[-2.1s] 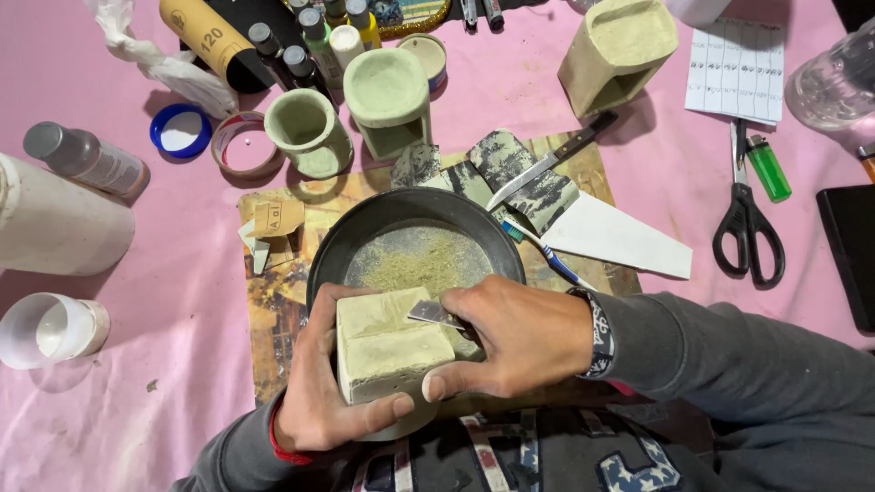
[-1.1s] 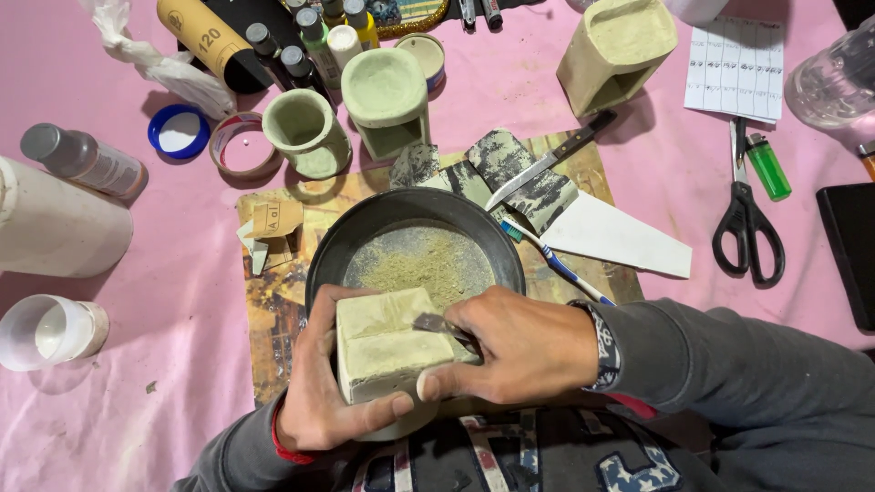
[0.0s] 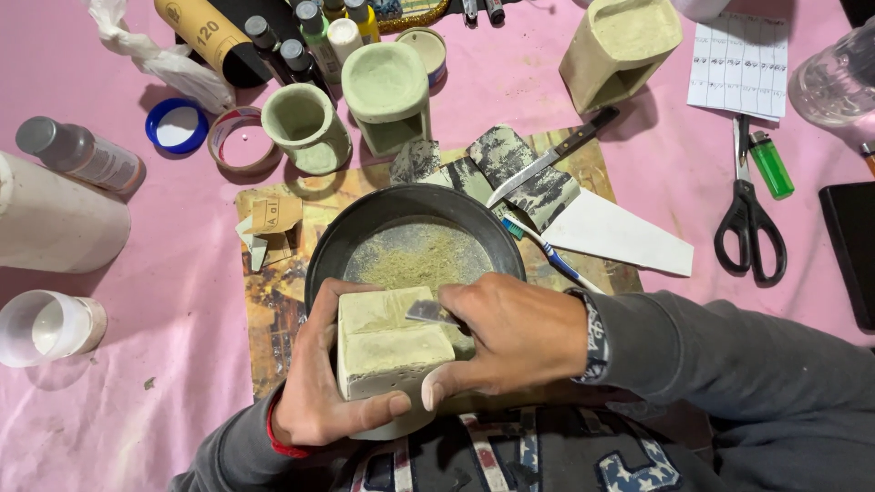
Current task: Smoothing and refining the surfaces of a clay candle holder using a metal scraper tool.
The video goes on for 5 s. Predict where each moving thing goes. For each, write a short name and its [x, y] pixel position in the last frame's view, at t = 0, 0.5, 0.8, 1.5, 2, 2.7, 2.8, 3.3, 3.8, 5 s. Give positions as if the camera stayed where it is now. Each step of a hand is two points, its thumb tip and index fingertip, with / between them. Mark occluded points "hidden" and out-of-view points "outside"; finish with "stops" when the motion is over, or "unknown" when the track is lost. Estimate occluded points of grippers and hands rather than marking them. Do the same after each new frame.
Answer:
square pale clay candle holder with grooved top: [391, 351] [391, 356] [387, 352] [373, 341] [373, 347] stops
left hand: [397, 404]/[380, 299] [398, 406]/[383, 303] [395, 404]/[375, 299] [401, 388]/[343, 281] [370, 398]/[365, 287] [371, 403]/[368, 290] [371, 401]/[368, 289] [370, 402]/[370, 290] [372, 408]/[374, 293] [375, 397]/[376, 286]
right hand: [432, 401]/[460, 333] [431, 414]/[470, 354] [441, 398]/[476, 331] [460, 299]/[482, 290] [440, 299]/[469, 309] [439, 305]/[463, 311] [441, 313]/[463, 318] [433, 296]/[461, 305] [431, 316]/[458, 314] [428, 309]/[453, 314]

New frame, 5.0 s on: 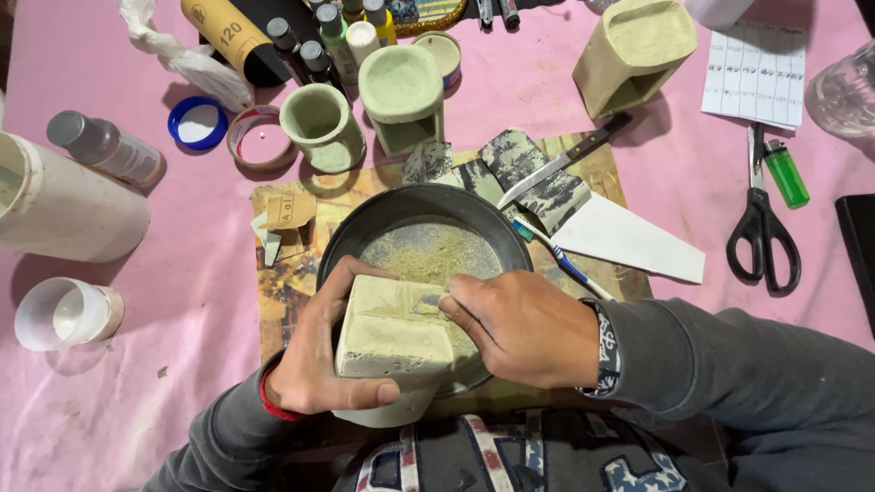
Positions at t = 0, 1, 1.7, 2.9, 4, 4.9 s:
square pale clay candle holder with grooved top: [394, 343] [395, 346] [393, 345] [389, 339] [397, 319] [374, 323]
red-handled metal scraper knife: [429, 303] [429, 301] [427, 300] [425, 295] [455, 282] [464, 281]
left hand: [389, 392]/[393, 285] [389, 398]/[390, 289] [385, 396]/[391, 287] [384, 387]/[383, 282] [386, 370]/[382, 257] [371, 377]/[365, 264]
right hand: [443, 308]/[467, 315] [446, 311]/[467, 312] [442, 308]/[463, 310] [443, 306]/[470, 312] [466, 285]/[492, 285] [480, 278]/[500, 286]

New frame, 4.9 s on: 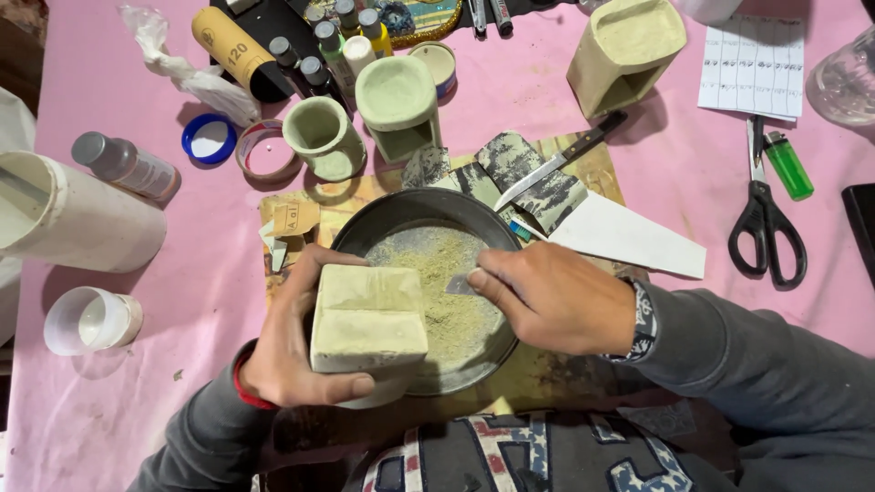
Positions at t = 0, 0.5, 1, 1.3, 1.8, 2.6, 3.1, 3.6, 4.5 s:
square pale clay candle holder with grooved top: [369, 329] [362, 352] [370, 353] [377, 351] [382, 349] [382, 342] [387, 337] [384, 338] [391, 340]
red-handled metal scraper knife: [459, 286] [450, 271] [440, 290] [435, 296] [438, 287] [431, 302] [429, 308] [430, 304] [468, 327]
left hand: [365, 382]/[361, 272] [305, 342]/[391, 287] [328, 364]/[392, 283] [343, 363]/[392, 283] [356, 368]/[396, 285] [363, 363]/[393, 278] [374, 359]/[393, 274] [370, 362]/[389, 273] [391, 389]/[377, 282]
right hand: [474, 283]/[497, 290] [462, 269]/[489, 293] [454, 291]/[477, 311] [449, 297]/[472, 320] [452, 286]/[476, 308] [447, 299]/[474, 339] [448, 304]/[478, 342] [447, 303]/[471, 341] [491, 361]/[483, 319]

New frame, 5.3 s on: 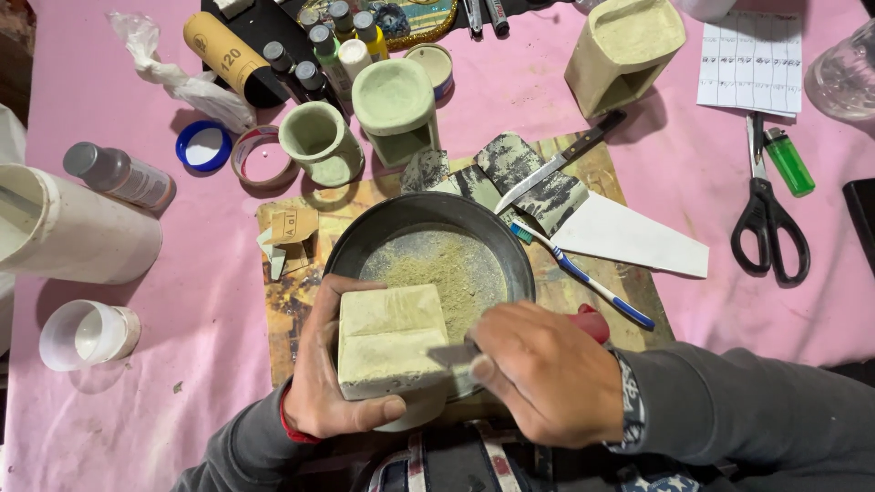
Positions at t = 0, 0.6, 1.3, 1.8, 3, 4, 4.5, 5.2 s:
square pale clay candle holder with grooved top: [392, 350] [392, 348] [394, 354] [385, 354] [352, 366] [372, 316] [410, 320] [396, 313]
red-handled metal scraper knife: [453, 357] [446, 351] [441, 342] [465, 300] [454, 292] [502, 259] [482, 270] [480, 263]
left hand: [393, 406]/[378, 293] [394, 397]/[377, 292] [390, 406]/[382, 294] [380, 402]/[379, 295] [287, 350]/[382, 297] [335, 298]/[367, 263] [385, 340]/[379, 261] [415, 386]/[380, 262]
right hand: [474, 364]/[488, 359] [472, 365]/[491, 352] [468, 359]/[484, 345] [477, 312]/[502, 318] [476, 296]/[500, 305] [461, 314]/[454, 266] [450, 333]/[424, 276] [498, 248]/[483, 270]

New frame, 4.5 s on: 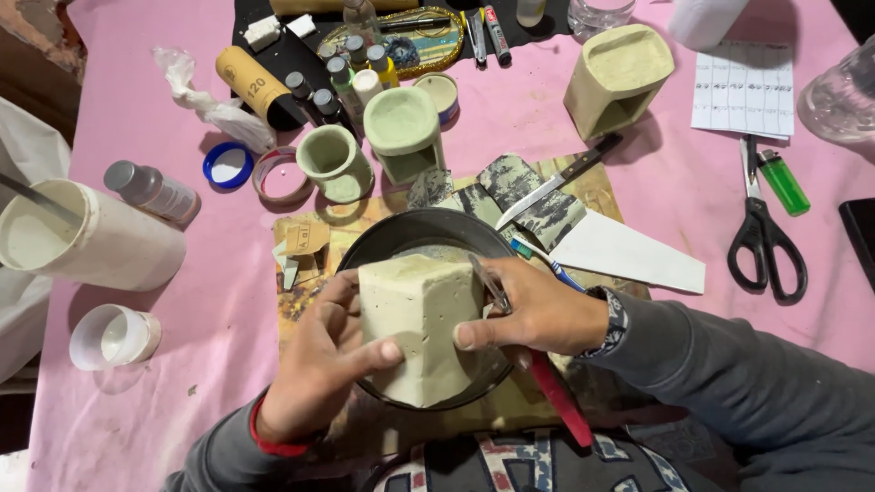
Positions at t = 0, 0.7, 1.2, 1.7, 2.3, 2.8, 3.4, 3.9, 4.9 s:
square pale clay candle holder with grooved top: [418, 329] [405, 322] [412, 344] [417, 352] [416, 337] [419, 341] [421, 340] [419, 341] [423, 351]
red-handled metal scraper knife: [488, 283] [487, 275] [465, 299] [458, 301] [461, 301] [452, 301] [456, 326] [452, 336] [452, 315]
left hand: [395, 345]/[390, 272] [422, 393]/[391, 273] [427, 402]/[389, 287] [420, 423]/[401, 297] [419, 407]/[398, 282] [422, 411]/[405, 289] [421, 411]/[407, 291] [421, 412]/[408, 294] [423, 425]/[414, 302]
right hand: [457, 341]/[432, 288] [504, 261]/[490, 283] [483, 300]/[506, 310] [471, 300]/[501, 313] [476, 305]/[502, 313] [469, 302]/[498, 320] [466, 328]/[490, 341] [463, 340]/[493, 351] [463, 317]/[494, 335]

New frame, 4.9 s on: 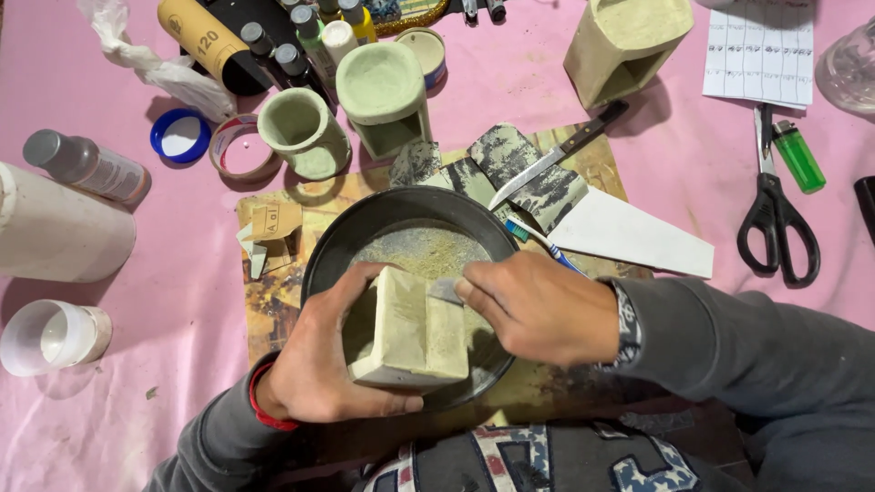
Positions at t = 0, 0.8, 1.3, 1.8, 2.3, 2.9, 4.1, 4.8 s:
square pale clay candle holder with grooved top: [414, 328] [409, 324] [409, 313] [409, 308] [410, 313] [408, 318] [396, 325] [396, 324]
red-handled metal scraper knife: [444, 290] [445, 310] [442, 316] [442, 308] [442, 301] [444, 333] [440, 294] [440, 294]
left hand: [415, 405]/[404, 277] [412, 400]/[400, 276] [413, 385]/[396, 264] [418, 379]/[395, 261] [416, 386]/[398, 265] [414, 391]/[397, 270] [406, 385]/[394, 271] [404, 381]/[392, 271]
right hand: [457, 292]/[489, 310] [460, 312]/[487, 327] [459, 318]/[493, 330] [458, 309]/[488, 325] [455, 303]/[487, 319] [459, 334]/[488, 349] [460, 295]/[487, 316] [459, 297]/[486, 320]

